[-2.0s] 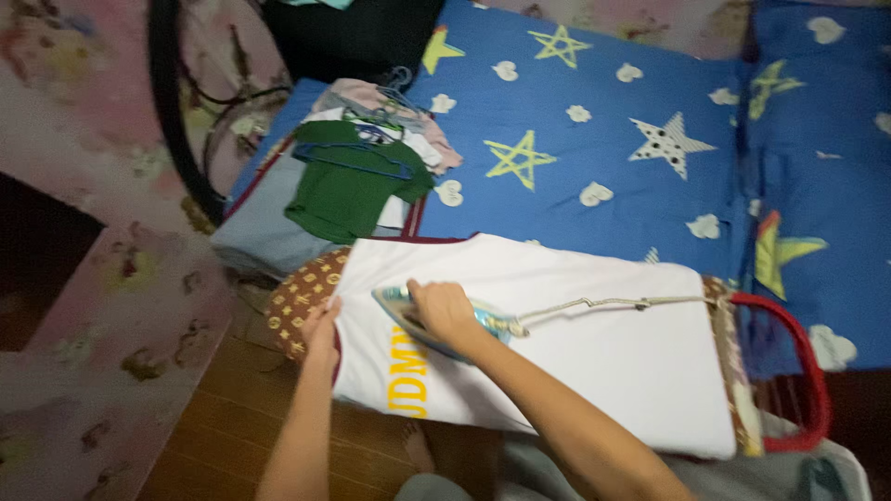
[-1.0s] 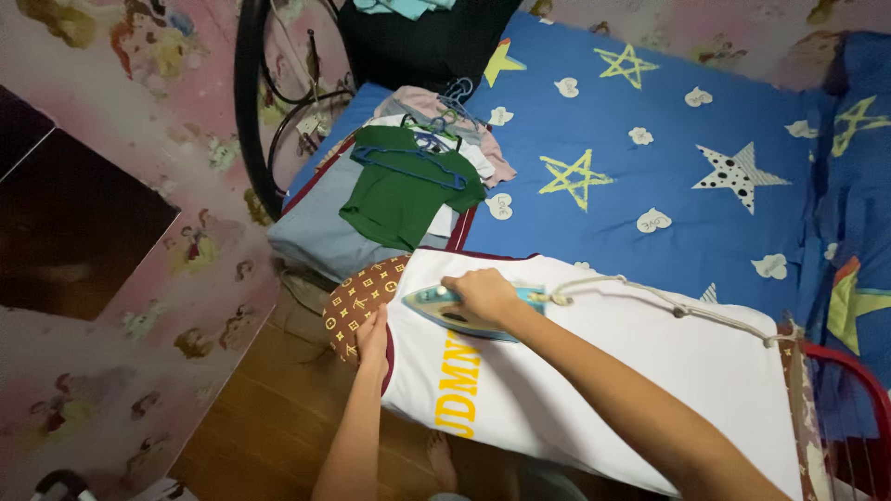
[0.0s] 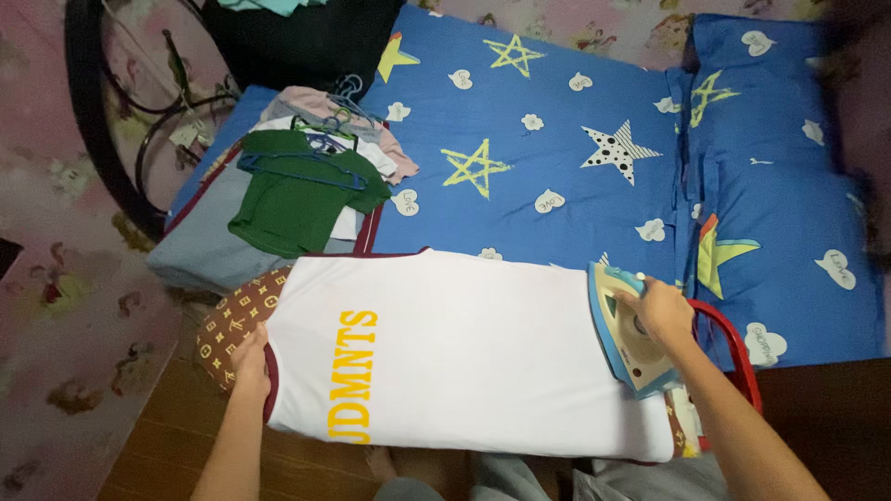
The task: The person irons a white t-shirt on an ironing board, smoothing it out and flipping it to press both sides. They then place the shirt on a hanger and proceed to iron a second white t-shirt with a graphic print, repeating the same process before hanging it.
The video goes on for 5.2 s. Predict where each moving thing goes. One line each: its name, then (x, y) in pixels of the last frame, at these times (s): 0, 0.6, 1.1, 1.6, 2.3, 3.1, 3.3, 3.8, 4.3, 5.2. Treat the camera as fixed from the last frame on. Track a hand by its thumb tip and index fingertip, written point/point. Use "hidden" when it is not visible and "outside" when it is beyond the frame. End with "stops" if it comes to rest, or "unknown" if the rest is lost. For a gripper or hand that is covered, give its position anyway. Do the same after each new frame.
blue and cream iron: (633, 331) (528, 344) (334, 395) (329, 383) (508, 379) (709, 408) (712, 412) (700, 401) stops
white t-shirt with maroon sleeves and yellow lettering: (466, 355) (465, 339) (476, 336) (466, 339) (435, 344) (420, 362) (435, 363) (442, 354) (454, 343) (436, 400)
left hand: (261, 328)/(268, 329) (268, 361)/(265, 355) (276, 392)/(274, 390) (279, 384)/(284, 383) (259, 333)/(255, 333) (240, 352)/(233, 354) (254, 348)/(249, 353) (265, 344)/(243, 341) (261, 324)/(262, 320) (297, 401)/(288, 366)
right hand: (615, 295)/(645, 284) (507, 323)/(519, 296) (326, 364)/(336, 339) (331, 341)/(338, 313) (494, 342)/(515, 318) (690, 371)/(718, 369) (692, 372)/(719, 372) (620, 405)/(650, 415) (621, 416)/(630, 421) (578, 419)/(589, 397)

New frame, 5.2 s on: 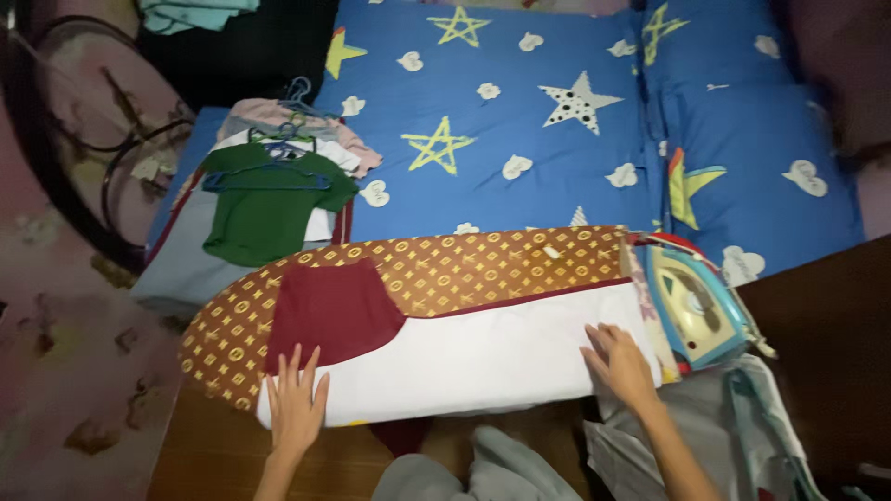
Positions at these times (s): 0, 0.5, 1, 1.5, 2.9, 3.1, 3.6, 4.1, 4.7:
blue and cream iron: (693, 306) (709, 289) (523, 301) (338, 318) (368, 332) (378, 303) (357, 363) (367, 389) (576, 347)
white t-shirt with maroon sleeves and yellow lettering: (459, 359) (468, 351) (468, 351) (478, 342) (487, 343) (479, 343) (494, 350) (500, 339) (463, 365)
left hand: (326, 375)/(311, 347) (328, 354)/(327, 338) (295, 341)/(277, 329) (302, 331)/(299, 338) (299, 331)/(296, 339) (300, 331)/(297, 339) (310, 335)/(309, 339) (307, 337)/(308, 340) (290, 348)/(288, 348)
right hand: (592, 345)/(600, 323) (711, 274)/(735, 261) (509, 288)/(532, 253) (335, 283)/(352, 273) (375, 302)/(398, 289) (384, 270)/(407, 260) (366, 360)/(375, 333) (369, 394)/(359, 369) (555, 340)/(558, 314)

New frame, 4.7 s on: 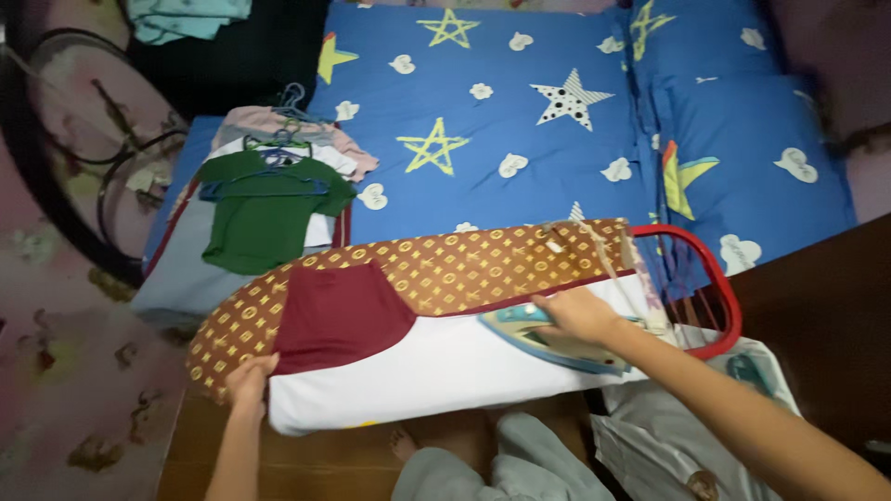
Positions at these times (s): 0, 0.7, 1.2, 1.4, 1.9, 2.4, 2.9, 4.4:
blue and cream iron: (557, 338) (593, 347) (442, 364) (505, 349) (641, 316) (684, 303) (675, 291) (709, 346)
white t-shirt with maroon sleeves and yellow lettering: (452, 362) (456, 364) (446, 353) (436, 361) (443, 363) (452, 362) (468, 359) (588, 401)
teal plastic hanger: (748, 376) (748, 376) (748, 376) (748, 376) (748, 376) (748, 376) hidden outside
left hand: (277, 353)/(275, 354) (276, 356)/(272, 356) (263, 362)/(260, 359) (264, 358)/(260, 357) (267, 360)/(261, 361) (259, 359)/(255, 364) (280, 403)/(263, 414) outside
right hand: (539, 333)/(541, 307) (574, 350)/(576, 321) (416, 366)/(428, 347) (484, 335)/(495, 318) (620, 288)/(645, 276) (670, 270)/(698, 271) (660, 257)/(707, 253) outside

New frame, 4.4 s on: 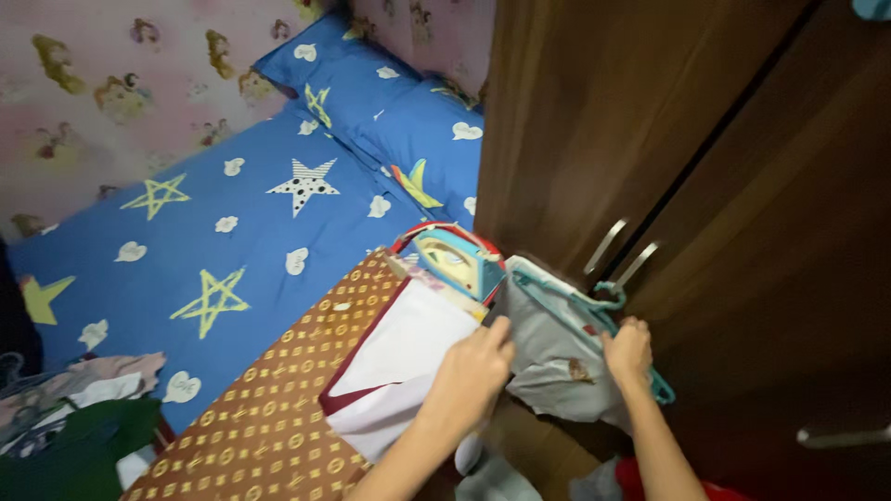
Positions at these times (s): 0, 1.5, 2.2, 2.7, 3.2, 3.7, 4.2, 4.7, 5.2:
white t-shirt with maroon sleeves and yellow lettering: (404, 369) (523, 394) (490, 430) (547, 413) outside (692, 478) (665, 453) (687, 440) (581, 449)
teal plastic hanger: (596, 323) (747, 461) (700, 401) (671, 376) (861, 476) (754, 404) (721, 389) (777, 410) (607, 441)
left hand: (500, 367)/(505, 353) (692, 460)/(708, 445) (644, 357)/(665, 354) (620, 314)/(639, 315) (787, 420)/(837, 417) (725, 375)/(739, 359) (694, 376)/(712, 355) (573, 326)/(590, 280) (548, 434)/(564, 422)
right hand: (605, 330)/(623, 322) (718, 466)/(738, 469) (607, 459)/(607, 422) outside/(780, 493) outside outside (717, 407)/(748, 412) (814, 432)/(819, 426) (642, 326)/(639, 323)

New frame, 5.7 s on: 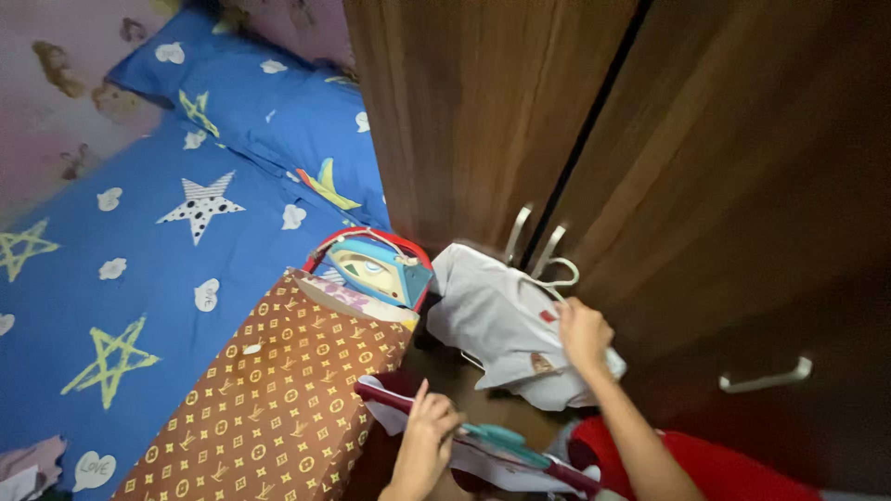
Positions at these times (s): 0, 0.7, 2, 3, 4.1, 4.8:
white t-shirt with maroon sleeves and yellow lettering: (480, 456) (536, 377) (467, 363) stops
teal plastic hanger: (498, 445) (568, 311) (512, 327) (512, 327) (512, 327) hidden
white t-shirt with round logo: (508, 331) (736, 400) outside outside outside outside
pale white plastic hanger: (547, 289) (862, 412) (835, 447) (509, 326) (409, 273) (409, 273)
left hand: (452, 432)/(462, 418) (544, 298)/(546, 291) (654, 412)/(652, 401) (366, 379)/(372, 368) outside outside
right hand: (560, 304)/(563, 308) (883, 449)/(884, 451) (883, 471)/outside (540, 335)/(541, 331) (385, 375)/(362, 371) outside

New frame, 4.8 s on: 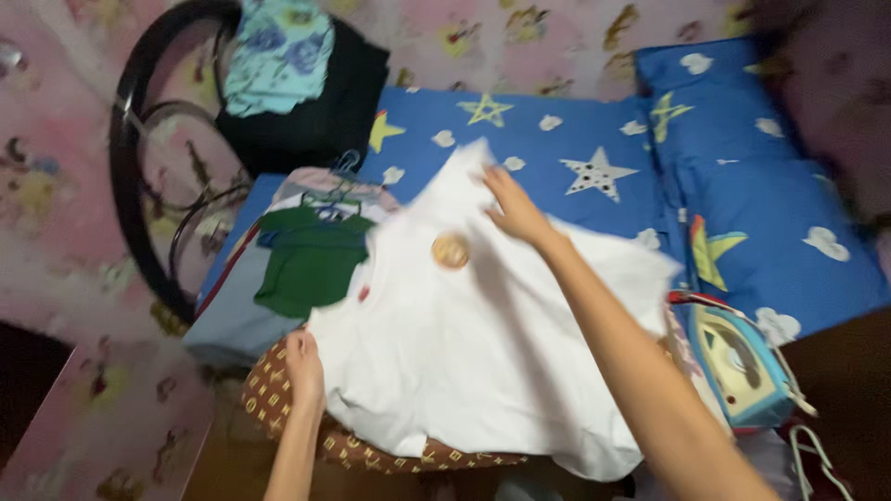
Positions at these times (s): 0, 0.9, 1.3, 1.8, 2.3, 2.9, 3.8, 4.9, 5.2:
white t-shirt with round logo: (487, 334) (483, 374) (475, 346) (469, 228) (494, 318) (496, 326) (502, 329) (502, 317) (502, 316)
left hand: (310, 333)/(316, 335) (316, 421)/(313, 419) (308, 375)/(313, 375) (303, 225)/(297, 207) (367, 361)/(372, 351) (384, 434)/(382, 418) (351, 312)/(347, 325) (353, 293)/(334, 301) (367, 327)/(352, 324)
right hand: (485, 212)/(479, 176) (630, 422)/(647, 426) (657, 321)/(646, 320) (612, 144)/(622, 91) (654, 290)/(660, 274) (449, 431)/(458, 441) (622, 264)/(625, 263) (635, 282)/(658, 289) (650, 305)/(665, 319)

